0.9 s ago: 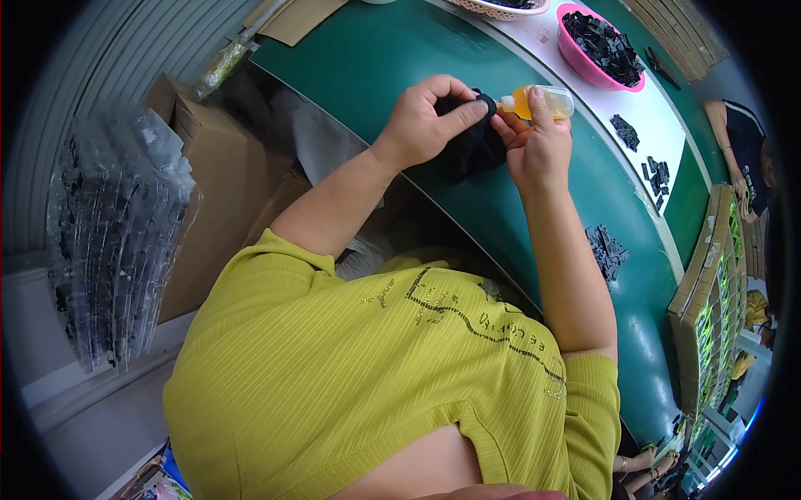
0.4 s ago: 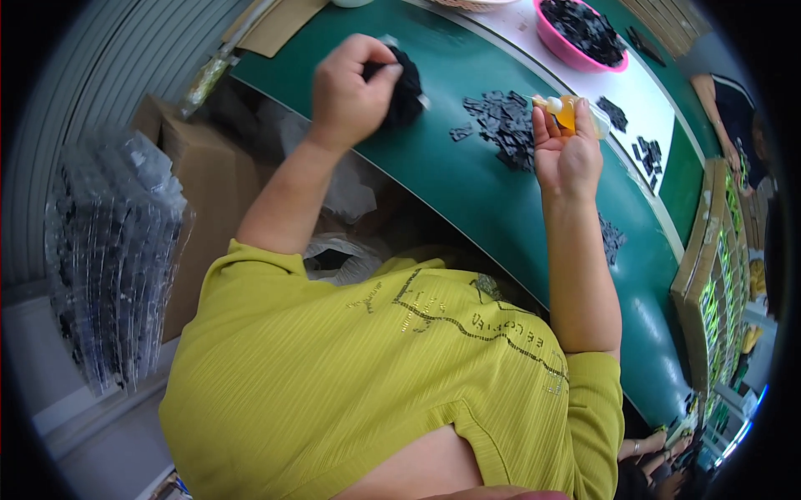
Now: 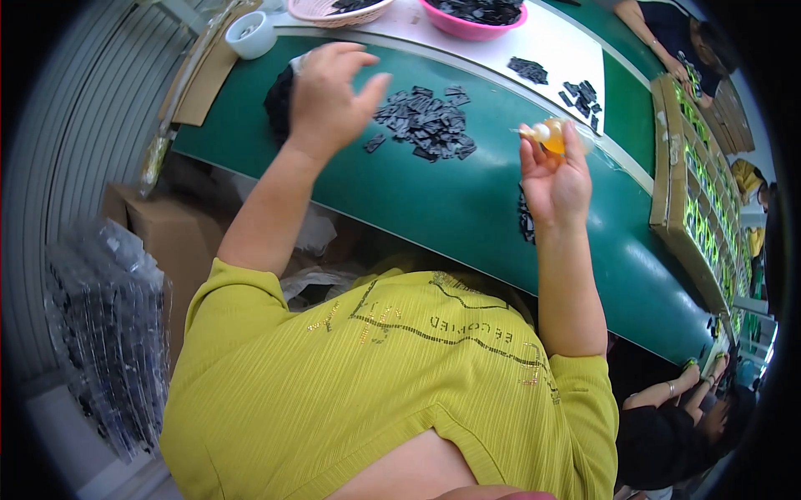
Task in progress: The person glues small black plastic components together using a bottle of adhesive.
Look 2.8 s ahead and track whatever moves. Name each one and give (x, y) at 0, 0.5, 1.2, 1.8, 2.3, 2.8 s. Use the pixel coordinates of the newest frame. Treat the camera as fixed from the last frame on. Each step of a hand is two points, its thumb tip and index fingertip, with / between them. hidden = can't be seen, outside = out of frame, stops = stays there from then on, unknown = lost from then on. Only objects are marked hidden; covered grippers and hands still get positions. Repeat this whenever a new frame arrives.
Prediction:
squeeze bottle of amber glue: (561, 137) (649, 242) (654, 273) (643, 303) (636, 312) (631, 312)
handful of small black plastic pieces: (581, 99) (581, 99) (592, 94) (575, 244) (604, 267) (588, 273)
left hand: (384, 77)/(369, 58) (548, 83)/(524, 52) (596, 102)/(585, 76) (566, 252)/(569, 231) (597, 272)/(591, 261) (588, 270)/(589, 266)
right hand: (571, 126)/(554, 123) (660, 240)/(648, 228) (663, 272)/(655, 259) (652, 303)/(643, 290) (645, 313)/(639, 300) (633, 302)/(642, 303)

